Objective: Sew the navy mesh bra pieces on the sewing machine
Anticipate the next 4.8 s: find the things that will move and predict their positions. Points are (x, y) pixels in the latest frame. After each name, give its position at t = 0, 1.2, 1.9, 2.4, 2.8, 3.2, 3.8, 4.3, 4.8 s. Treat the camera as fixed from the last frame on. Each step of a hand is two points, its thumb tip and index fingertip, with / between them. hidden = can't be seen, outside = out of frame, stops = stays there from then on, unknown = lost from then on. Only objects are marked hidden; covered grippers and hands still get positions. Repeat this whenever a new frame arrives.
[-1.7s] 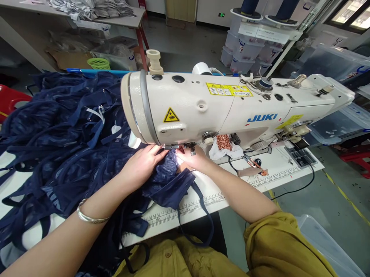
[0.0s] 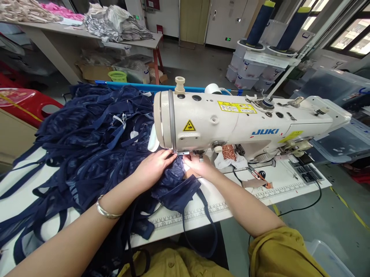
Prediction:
navy mesh bra: (172, 179) (172, 181) (154, 180) (154, 186) (159, 188) stops
left hand: (162, 162)/(176, 156) (167, 162)/(176, 156) (146, 157)/(161, 152) (166, 162)/(172, 153) (169, 162)/(177, 156) (177, 165)/(177, 165) stops
right hand: (184, 155)/(185, 161) (182, 157)/(182, 156) (193, 152)/(192, 153) (222, 139)/(219, 135) (207, 148)/(206, 153) (173, 163)/(174, 168) (175, 161)/(179, 166) (174, 163)/(180, 167) (179, 163)/(183, 166)

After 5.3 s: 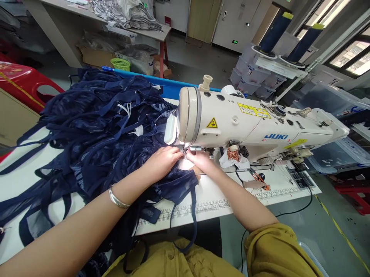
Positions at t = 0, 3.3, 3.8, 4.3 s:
right hand: (188, 151)/(189, 152) (184, 169)/(183, 170) (181, 170)/(183, 176) (185, 169)/(173, 159)

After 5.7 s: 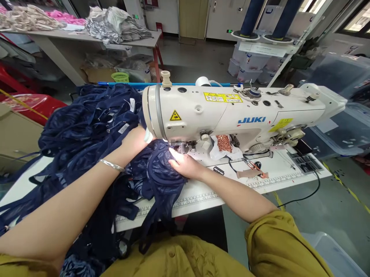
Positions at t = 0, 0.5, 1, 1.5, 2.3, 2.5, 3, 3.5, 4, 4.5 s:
navy mesh bra: (163, 172) (163, 175) (166, 174) (168, 174) (169, 176) (169, 176) (169, 175) stops
right hand: (170, 161)/(169, 148) (165, 168)/(160, 157) (180, 150)/(183, 148) (180, 151)/(183, 151) (180, 150)/(179, 149) (181, 151)/(179, 150) (182, 151)/(179, 150) (183, 150)/(181, 152) stops

